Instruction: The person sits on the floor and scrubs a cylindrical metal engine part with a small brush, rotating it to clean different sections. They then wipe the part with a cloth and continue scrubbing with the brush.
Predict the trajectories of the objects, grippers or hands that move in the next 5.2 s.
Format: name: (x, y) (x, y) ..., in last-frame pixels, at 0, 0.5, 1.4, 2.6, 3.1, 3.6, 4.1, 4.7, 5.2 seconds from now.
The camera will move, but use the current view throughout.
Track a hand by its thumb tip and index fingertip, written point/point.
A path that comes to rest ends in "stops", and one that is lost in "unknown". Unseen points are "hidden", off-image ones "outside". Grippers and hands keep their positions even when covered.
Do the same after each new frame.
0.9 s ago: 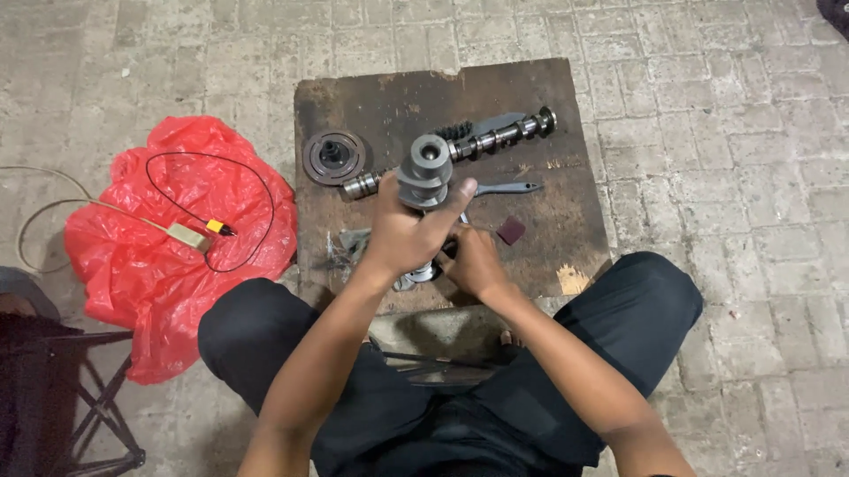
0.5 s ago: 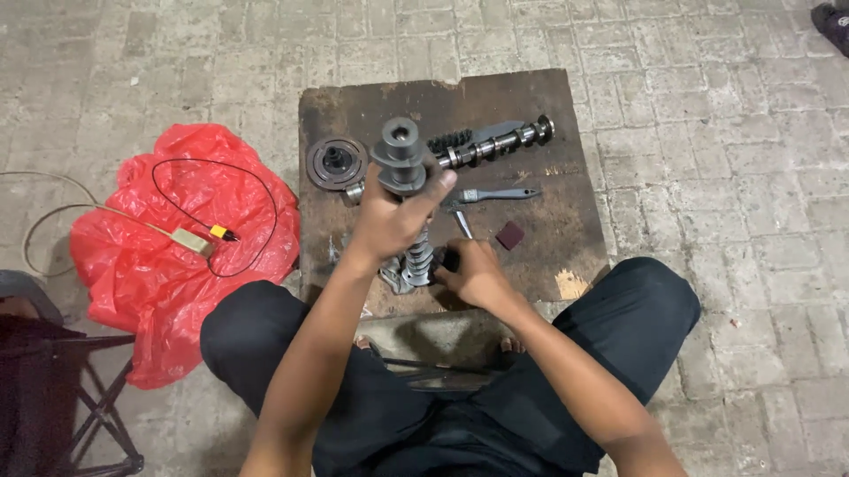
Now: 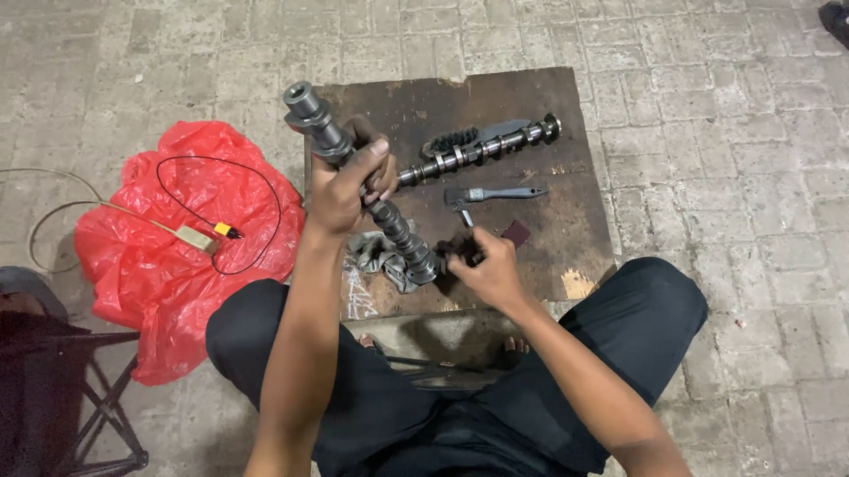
grey steel camshaft with round flange: (365, 192) (382, 203) (397, 209) (398, 204) (373, 207) (413, 221) (353, 220) (322, 213) (373, 221)
small dark scrubbing brush: (460, 252) (456, 253) (459, 243) (447, 265) (440, 267) (462, 256) (428, 276) (472, 266) (463, 272)
crumpled grey cloth: (379, 258) (379, 258) (379, 258) (379, 258) (398, 271) stops
left hand: (383, 139)/(378, 157) (409, 156)/(406, 175) (425, 165)/(422, 194) (433, 173)/(436, 187) (404, 173)/(398, 199) (439, 185)/(450, 204) (379, 196)/(391, 210) (323, 179)/(344, 203) (383, 184)/(396, 202)
right hand: (453, 258)/(461, 252) (446, 261)/(450, 248) (451, 249)/(456, 243) (434, 271)/(437, 268) (430, 264)/(430, 262) (457, 241)/(457, 242) (419, 287)/(419, 278) (466, 279)/(469, 266) (460, 286)/(465, 269)

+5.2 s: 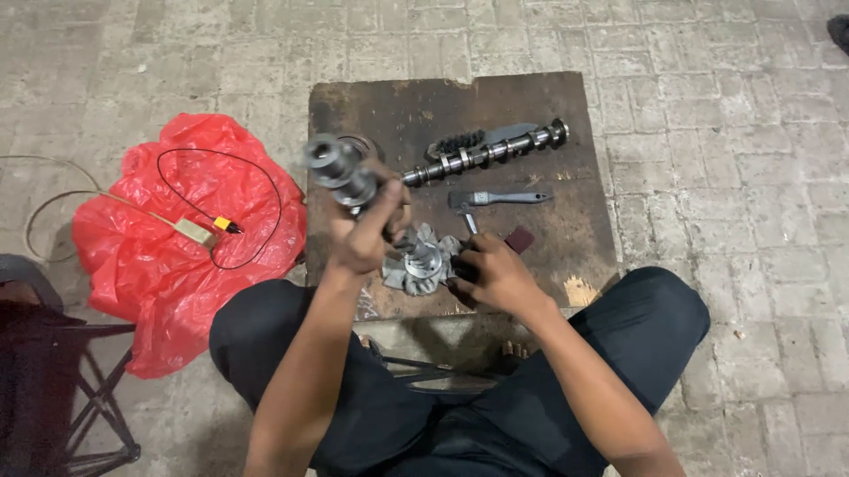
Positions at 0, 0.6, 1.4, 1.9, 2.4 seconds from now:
left hand: (390, 178)/(402, 196) (414, 168)/(419, 191) (411, 170)/(417, 186) (415, 173)/(421, 190) (411, 179)/(408, 169)
right hand: (460, 283)/(465, 266) (439, 264)/(436, 253) (432, 273)/(439, 260) (438, 272)/(439, 264) (437, 273)/(433, 251)

